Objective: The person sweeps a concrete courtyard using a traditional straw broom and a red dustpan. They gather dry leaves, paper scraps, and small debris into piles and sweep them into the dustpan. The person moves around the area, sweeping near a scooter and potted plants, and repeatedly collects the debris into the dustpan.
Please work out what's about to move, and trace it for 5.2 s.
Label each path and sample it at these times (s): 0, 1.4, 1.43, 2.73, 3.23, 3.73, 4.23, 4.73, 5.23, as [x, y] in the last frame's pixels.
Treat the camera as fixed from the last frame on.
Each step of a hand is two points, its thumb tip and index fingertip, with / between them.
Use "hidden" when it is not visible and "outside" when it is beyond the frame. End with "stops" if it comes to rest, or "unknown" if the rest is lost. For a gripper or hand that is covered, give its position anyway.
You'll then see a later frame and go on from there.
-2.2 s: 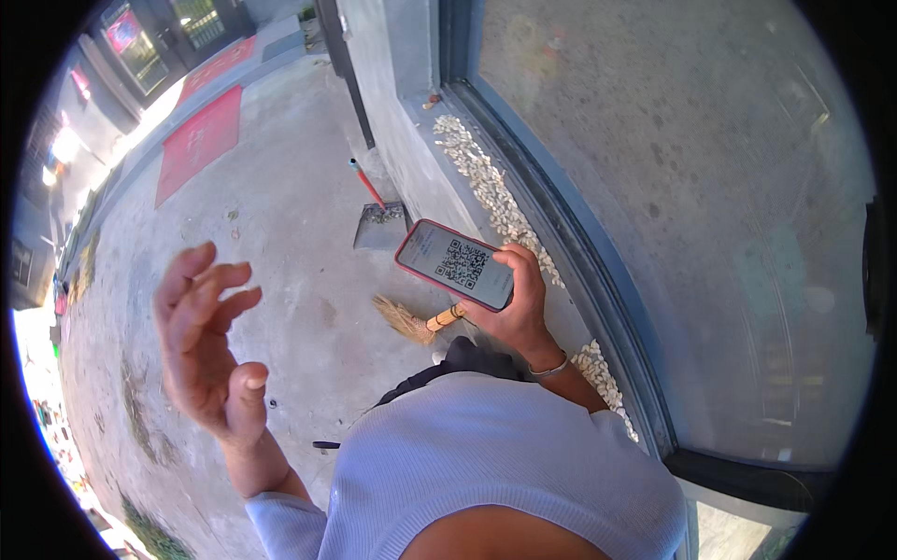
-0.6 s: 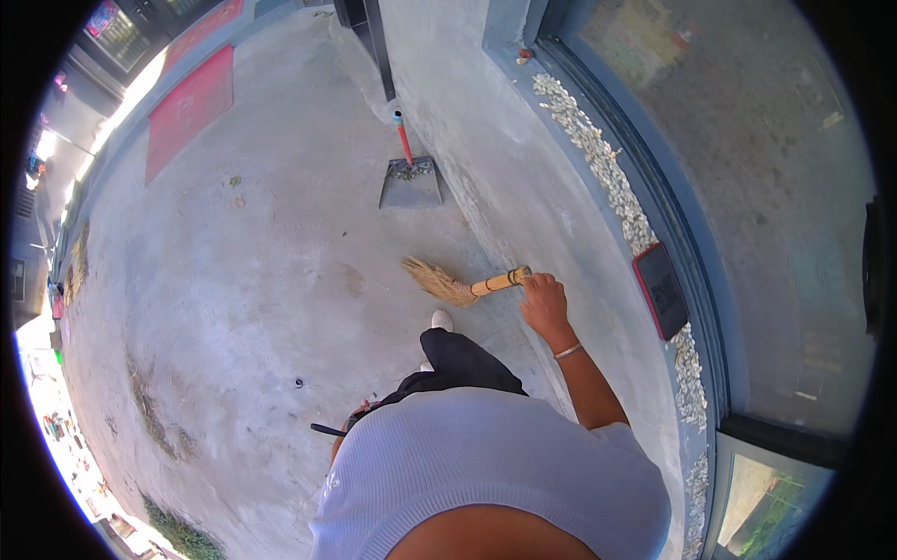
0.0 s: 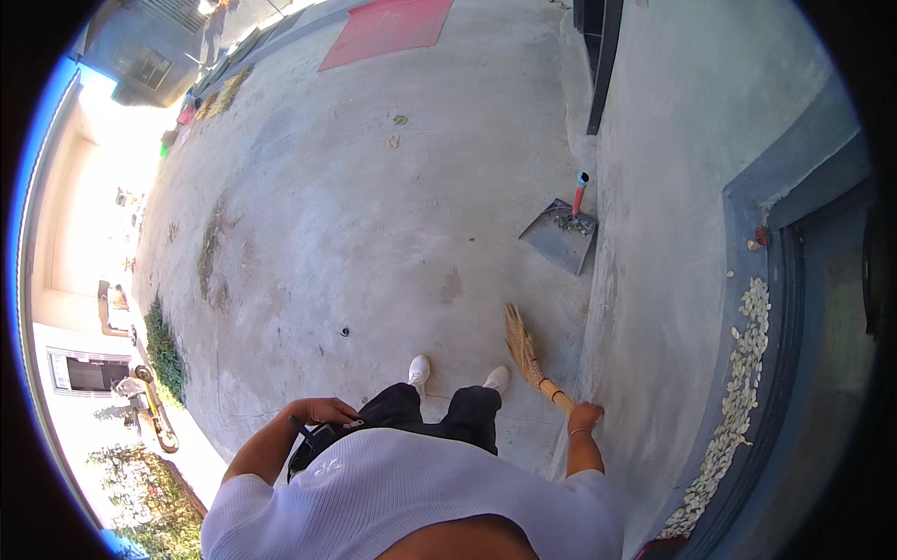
straw broom: [535, 375] [507, 351] [502, 350] [553, 113] [530, 22] [535, 3] [528, 11] outside outside
metal dustpan with red handle: [562, 232] [562, 232] [562, 232] [444, 92] [409, 38] outside outside outside outside
left hand: [354, 426]/[363, 426] [485, 164]/[485, 174] [511, 159]/[509, 172] [409, 32]/[412, 34] outside outside outside outside outside
right hand: [580, 411]/[584, 413] [488, 389]/[490, 401] [492, 379]/[493, 391] [557, 66]/[565, 69] outside outside outside outside outside

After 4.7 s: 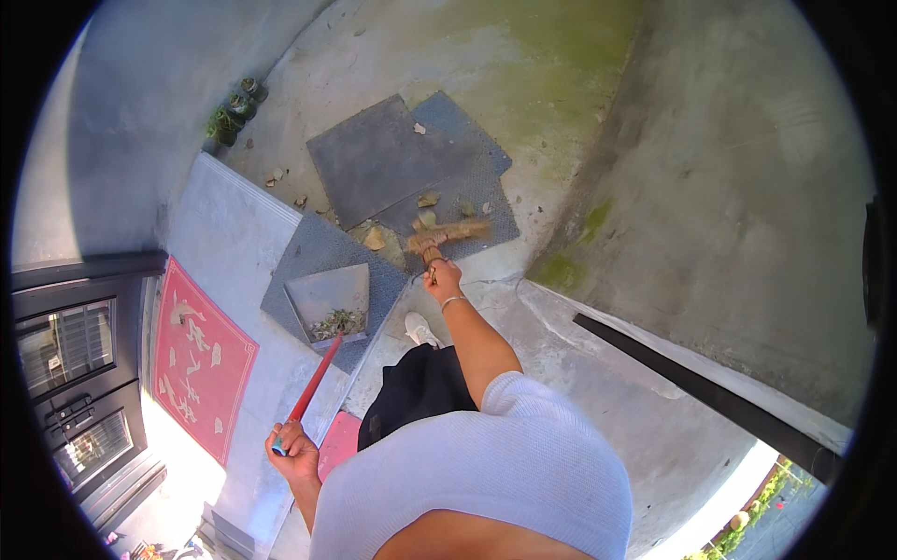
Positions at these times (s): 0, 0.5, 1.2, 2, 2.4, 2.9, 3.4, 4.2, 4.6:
straw broom: [432, 245] [515, 194] [431, 16] outside outside outside outside outside outside
metal dustpan with red handle: [331, 307] [300, 238] [350, 29] outside outside outside outside outside outside
left hand: [272, 432]/[276, 433] [248, 372]/[252, 375] [253, 118]/[257, 121] outside outside outside outside outside outside
right hand: [434, 263]/[438, 263] [526, 231]/[531, 226] [498, 42]/[498, 46] outside/[580, 2] outside outside outside outside outside

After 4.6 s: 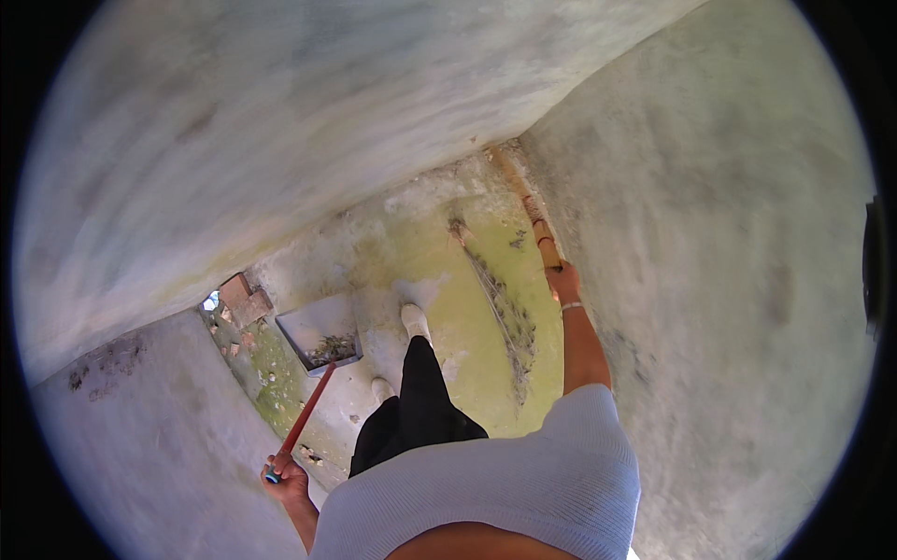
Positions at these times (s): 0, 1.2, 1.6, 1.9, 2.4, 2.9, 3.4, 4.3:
straw broom: [531, 207] [399, 236] [379, 245] [345, 301] [471, 249] [352, 272] [295, 271] [209, 332]
metal dustpan with red handle: [322, 335] [307, 375] [314, 383] [316, 378] [323, 376] [300, 376] [318, 412] [302, 454]
white and blue paper scrap: [210, 301] [210, 301] [210, 301] [210, 301] [210, 301] [210, 301] [210, 301] [205, 333]
left hand: [264, 466]/[268, 461] [294, 475]/[295, 472] [303, 473]/[304, 472] [299, 468]/[301, 468] [307, 464]/[310, 465] [312, 481]/[312, 478] [358, 487]/[357, 485] [360, 504]/[357, 502]
right hand: [552, 269]/[557, 267] [445, 259]/[447, 250] [400, 283]/[405, 281] [400, 321]/[403, 306] [474, 288]/[478, 286] [394, 301]/[393, 291] [330, 291]/[330, 284] [224, 314]/[221, 309]

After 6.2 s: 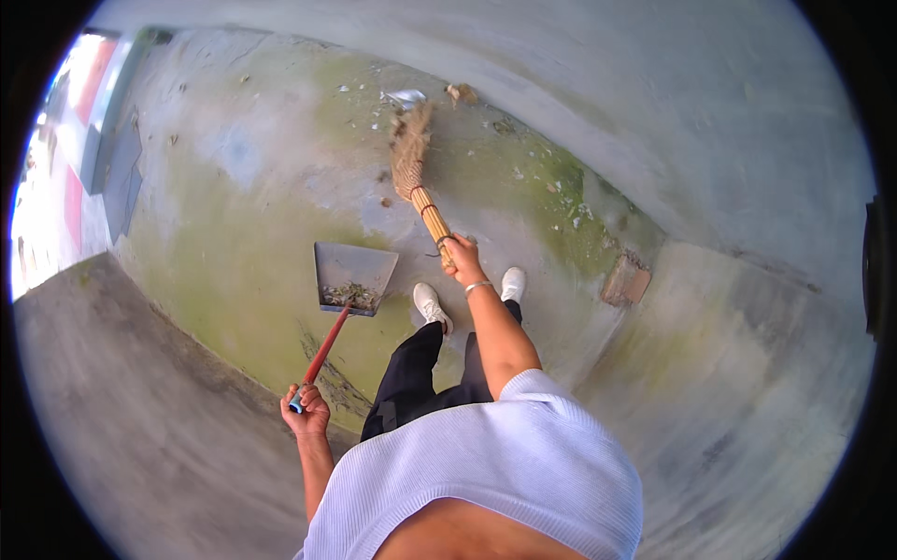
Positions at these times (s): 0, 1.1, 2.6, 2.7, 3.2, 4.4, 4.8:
straw broom: [415, 190] [484, 173] [412, 121] [515, 129] [366, 48] [397, 19] [493, 4]
metal dustpan with red handle: [353, 280] [308, 293] [254, 289] [265, 262] [264, 157] [227, 167] [233, 168]
white and blue paper scrap: [406, 97] [352, 74] [352, 74] [352, 74] [365, 48] [182, 141] [182, 141]
left hand: [289, 392]/[292, 387] [281, 419]/[284, 415] [237, 405]/[240, 400] [237, 389]/[241, 384] [182, 259]/[188, 250] [137, 286]/[146, 276] [135, 299]/[144, 287]
right hand: [445, 242]/[444, 242] [518, 247]/[521, 240] [449, 175]/[454, 172] [528, 163]/[532, 169] [369, 76]/[380, 75] [468, 14]/[474, 11] [517, 23]/[524, 24]

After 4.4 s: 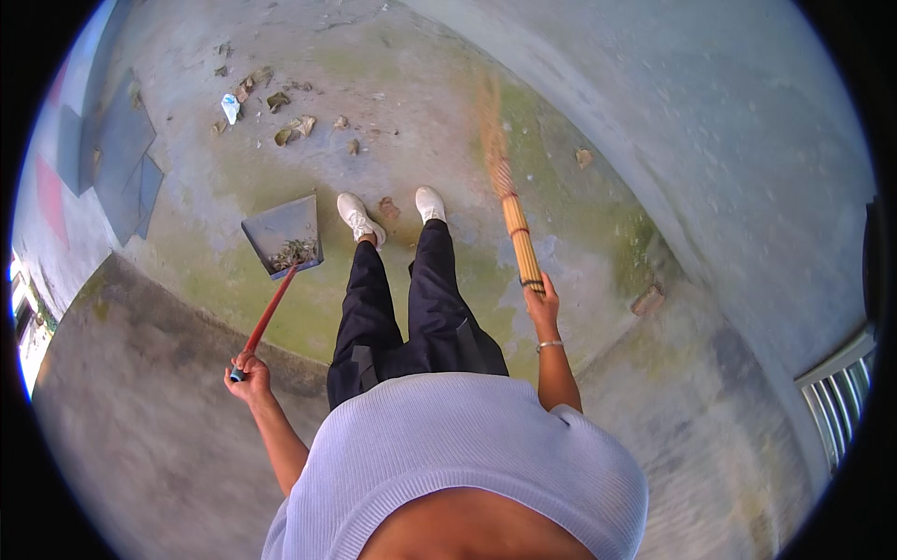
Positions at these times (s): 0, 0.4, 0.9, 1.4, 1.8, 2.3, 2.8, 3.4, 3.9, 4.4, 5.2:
straw broom: [505, 186] [580, 216] [516, 178] [250, 142] [349, 89] [210, 56] [182, 203] [127, 96] [114, 129] [70, 143] [71, 88]
metal dustpan with red handle: [285, 237] [294, 256] [267, 264] [233, 263] [191, 277] [181, 261] [196, 269] [202, 274] [114, 233] [82, 226] [55, 153]
white and blue paper scrap: [231, 108] [231, 108] [231, 108] [242, 93] [161, 133] [161, 133] [161, 133] [135, 28] outside stops
pile of dry leaves: [278, 109] [278, 109] [278, 109] [231, 112] [217, 91] [217, 91] [217, 91] outside [210, 5] stops
left hand: [224, 368]/[231, 363] [237, 392]/[243, 385] [226, 397]/[231, 391] [201, 377]/[205, 373] [193, 388]/[198, 384] [193, 380]/[193, 376] [230, 389]/[230, 384] [227, 364]/[229, 360] [109, 347]/[109, 339] [69, 318]/[70, 310] unknown
right hand: [528, 285]/[539, 270] [568, 254]/[570, 259] [522, 261]/[530, 251] [284, 189]/[289, 180] [384, 158]/[388, 157] [229, 80]/[235, 79] [223, 188]/[222, 176] [161, 93]/[162, 80] [129, 88]/[135, 83] [77, 110]/[84, 106] unknown

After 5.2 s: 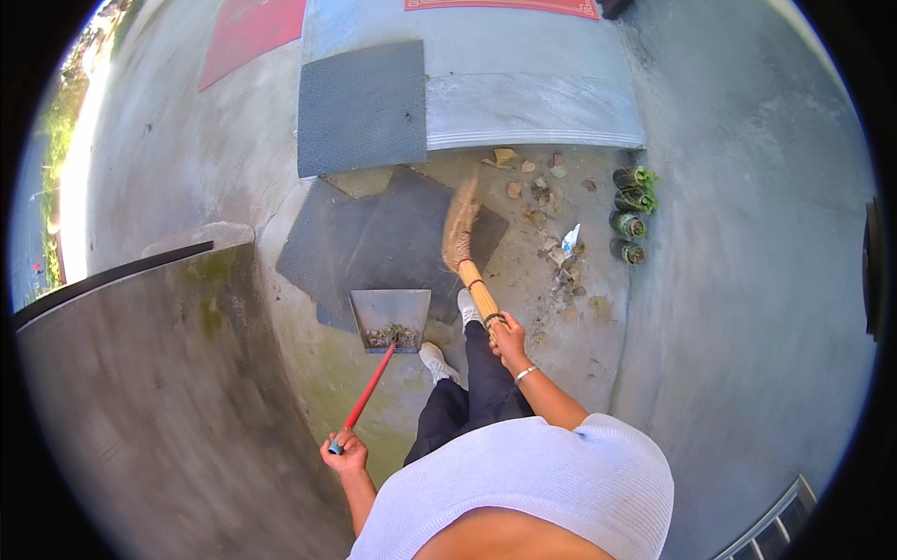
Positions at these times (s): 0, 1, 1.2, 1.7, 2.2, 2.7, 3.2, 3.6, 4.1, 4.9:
straw broom: [461, 258] [538, 441] [543, 385] [593, 368] [609, 391] [651, 274] [599, 299] [562, 339] [533, 329] [519, 325]
metal dustpan with red handle: [390, 321] [440, 219] [451, 210] [452, 233] [453, 280] [484, 244] [471, 254] [483, 263] [469, 270] [465, 286]
white and blue paper scrap: [570, 239] [570, 239] [570, 239] [570, 239] [570, 239] [570, 239] [542, 290] [572, 285] [572, 285] [432, 276]
pile of dry leaves: [549, 224] [549, 224] [549, 224] [549, 224] [549, 224] [549, 224] [532, 253] [544, 262] [484, 257] [458, 287]
left hand: [325, 440]/[334, 434] [310, 207]/[315, 213] [325, 184]/[333, 193] [331, 203]/[329, 214] [327, 269]/[323, 265] [403, 230]/[393, 225] [429, 215]/[419, 215] [437, 242]/[426, 239] [422, 251]/[410, 247] [417, 264]/[406, 262]
right hand: [494, 318]/[495, 308] [519, 466]/[515, 470] [524, 394]/[518, 400] [567, 471]/[563, 469] [576, 438]/[582, 438] [631, 366]/[648, 355] [613, 415]/[631, 394] [522, 409]/[539, 404] [572, 429]/[578, 414] [542, 432]/[559, 412]

